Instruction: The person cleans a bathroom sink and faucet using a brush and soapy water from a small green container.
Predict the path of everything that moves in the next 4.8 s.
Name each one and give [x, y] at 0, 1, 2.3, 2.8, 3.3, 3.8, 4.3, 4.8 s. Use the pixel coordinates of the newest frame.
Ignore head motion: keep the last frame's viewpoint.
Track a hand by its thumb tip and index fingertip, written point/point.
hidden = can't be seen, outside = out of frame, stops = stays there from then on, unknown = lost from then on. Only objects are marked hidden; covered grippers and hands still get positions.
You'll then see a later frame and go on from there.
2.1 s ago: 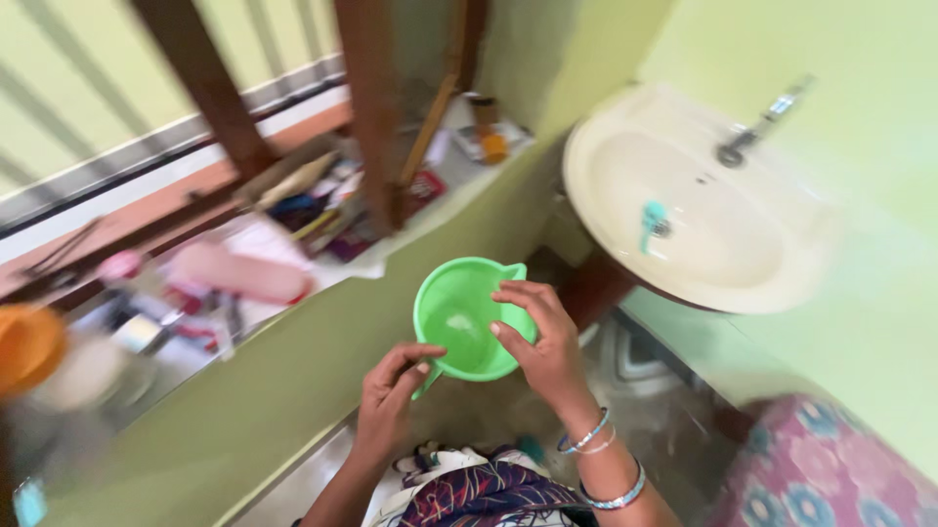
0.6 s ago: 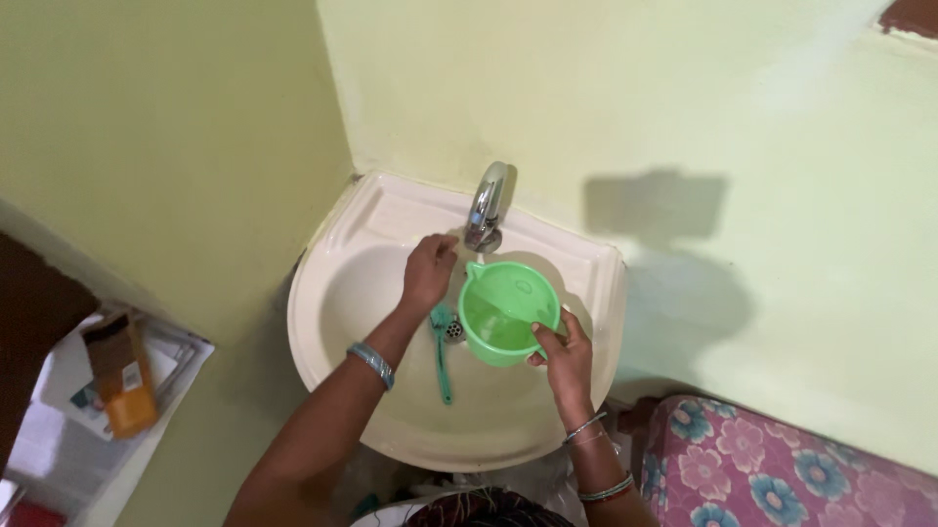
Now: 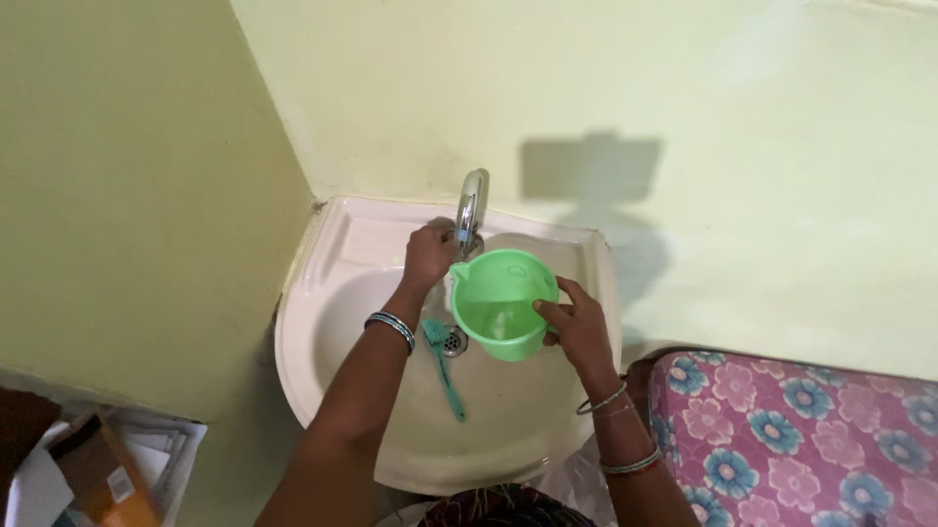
small green plastic container: [504, 302] [484, 276] [478, 274] [480, 274] [484, 279] [486, 283] stops
chrome faucet handle: [444, 231] [461, 210] stops
left hand: [465, 239]/[456, 235] [462, 208]/[461, 225] [414, 276]/[407, 272] [459, 294]/[437, 265] [460, 292]/[445, 268] stops
right hand: [537, 303]/[544, 279] [518, 263]/[509, 249] [512, 269]/[506, 250] [515, 262]/[518, 238] [471, 307]/[473, 301] [475, 307]/[469, 295] [475, 307]/[465, 289] [473, 302]/[471, 298]

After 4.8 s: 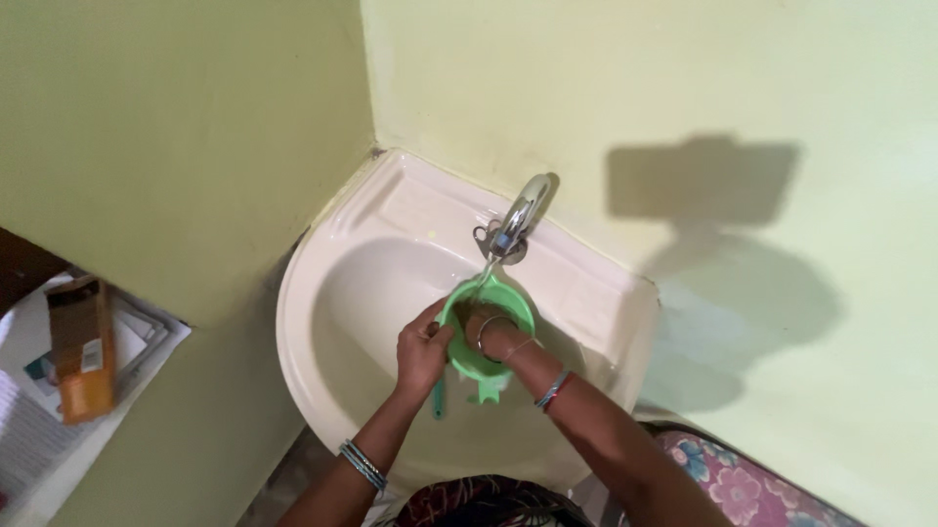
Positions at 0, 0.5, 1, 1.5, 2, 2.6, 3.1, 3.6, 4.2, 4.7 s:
right hand: [466, 336]/[467, 329] [464, 331]/[465, 324] [456, 339]/[457, 334] [458, 352]/[454, 344] [459, 333]/[460, 317] [459, 344]/[460, 339] [457, 336]/[460, 326] [466, 334]/[466, 327] [465, 328]/[463, 316] [473, 320]/[471, 311]

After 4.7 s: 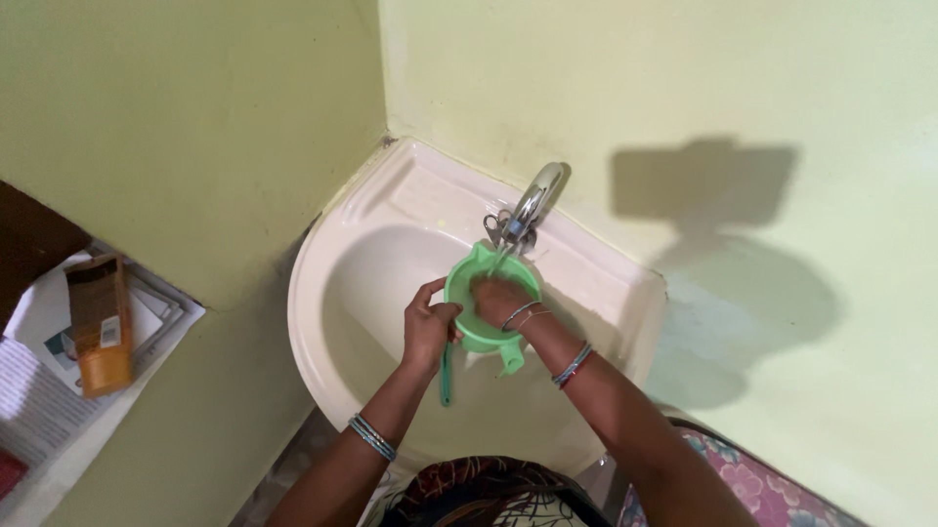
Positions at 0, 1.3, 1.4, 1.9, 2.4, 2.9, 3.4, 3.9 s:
small green plastic container: [492, 300] [486, 303] [487, 303] [489, 303] [488, 306] [487, 304] [493, 325] [496, 325]
chrome faucet handle: [492, 224] [506, 225] [506, 224] [504, 216] [507, 217] [511, 221] stops
left hand: [456, 307]/[452, 285] [453, 306]/[448, 284] [454, 306]/[449, 283] [452, 308]/[449, 286] [451, 309]/[448, 287] [450, 308]/[448, 286] [455, 328]/[454, 300] [459, 330]/[456, 302]
right hand: [481, 307]/[479, 298] [516, 223]/[516, 217] [514, 222]/[517, 216] [503, 229]/[491, 205] [510, 236]/[509, 220] [511, 232]/[503, 220] [466, 331]/[467, 321] [469, 350]/[471, 348]

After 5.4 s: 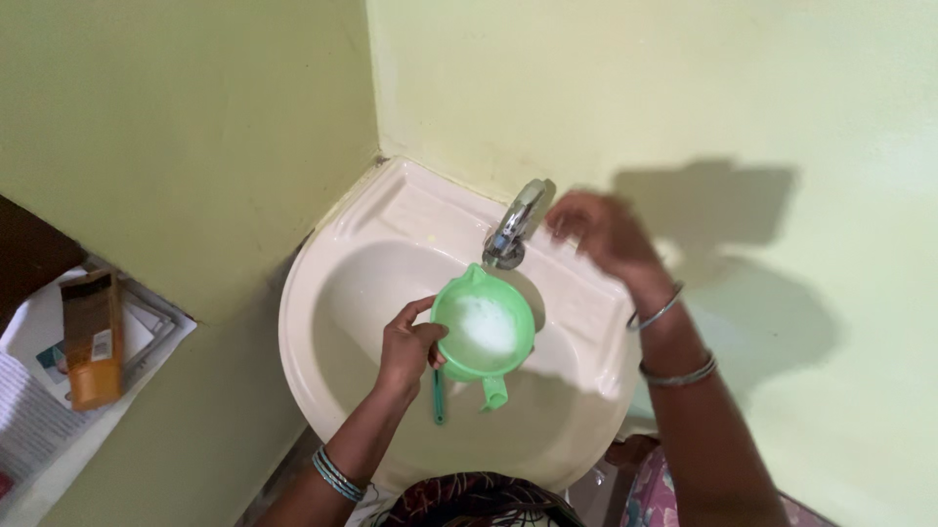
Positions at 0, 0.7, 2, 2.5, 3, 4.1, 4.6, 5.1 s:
small green plastic container: [482, 328] [479, 333] [459, 334] [441, 346] [490, 361] [495, 366] [397, 347] [380, 362]
left hand: [441, 329]/[441, 304] [435, 336]/[435, 310] [416, 341]/[415, 313] [401, 351]/[400, 323] [449, 359]/[449, 327] [454, 363]/[457, 331] [356, 361]/[349, 328] [335, 373]/[335, 337]
right hand: [566, 231]/[547, 221] [532, 241]/[521, 254] [500, 123]/[473, 112] [442, 265]/[420, 265] [495, 341]/[483, 334] [461, 388]/[463, 374] [455, 106]/[426, 79] [436, 77]/[403, 50]

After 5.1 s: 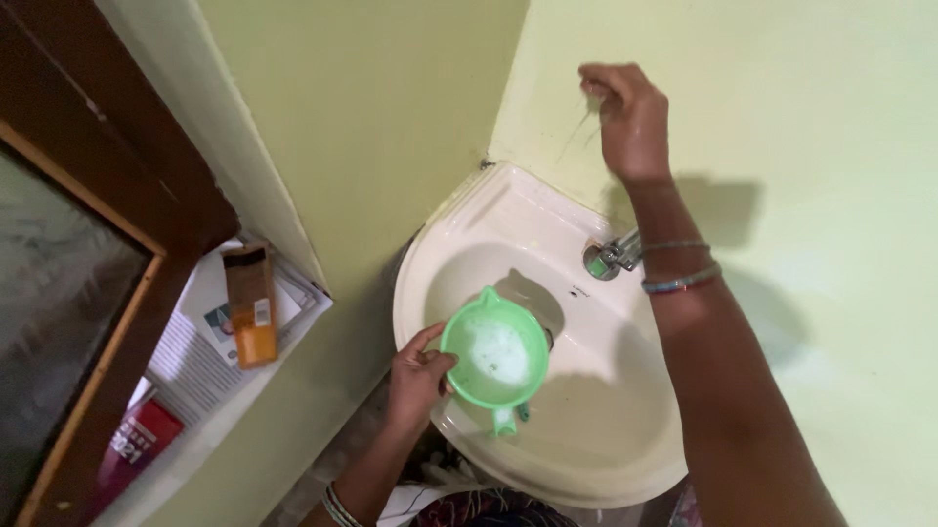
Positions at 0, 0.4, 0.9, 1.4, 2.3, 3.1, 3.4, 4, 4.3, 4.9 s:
small green plastic container: [494, 353] [497, 356] [487, 349] [451, 320] [533, 349] [548, 337] stops
teal scrub brush: [523, 411] [523, 411] [523, 411] [523, 411] [745, 342] [801, 320] [716, 288] [711, 301] [786, 319] [755, 304]
left hand: [455, 358]/[451, 325] [460, 355]/[460, 325] [446, 357]/[439, 326] [412, 340]/[396, 306] [504, 357]/[495, 333] [518, 360]/[506, 340] [517, 360]/[503, 341] [514, 358]/[504, 339] stops
right hand: [609, 99]/[585, 72] [496, 356]/[487, 345] [671, 291]/[652, 274] [533, 370]/[522, 361] [674, 357]/[666, 351] [709, 349]/[707, 329] [634, 319]/[642, 297] [624, 341]/[634, 318] [677, 361]/[686, 339] [652, 330]/[663, 309]

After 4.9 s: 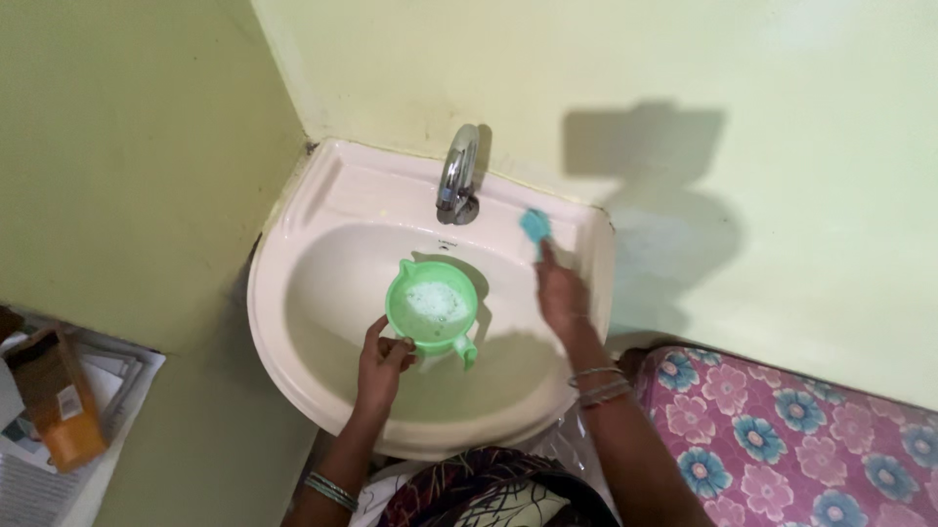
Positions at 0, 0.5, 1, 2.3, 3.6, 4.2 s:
teal scrub brush: [539, 236] [550, 242] [540, 245] [577, 251] [558, 246] [540, 234]
right hand: [537, 267]/[544, 240] [549, 268]/[555, 241] [538, 278]/[549, 252] [592, 280]/[591, 254] [581, 261]/[577, 249] [552, 257]/[552, 237]

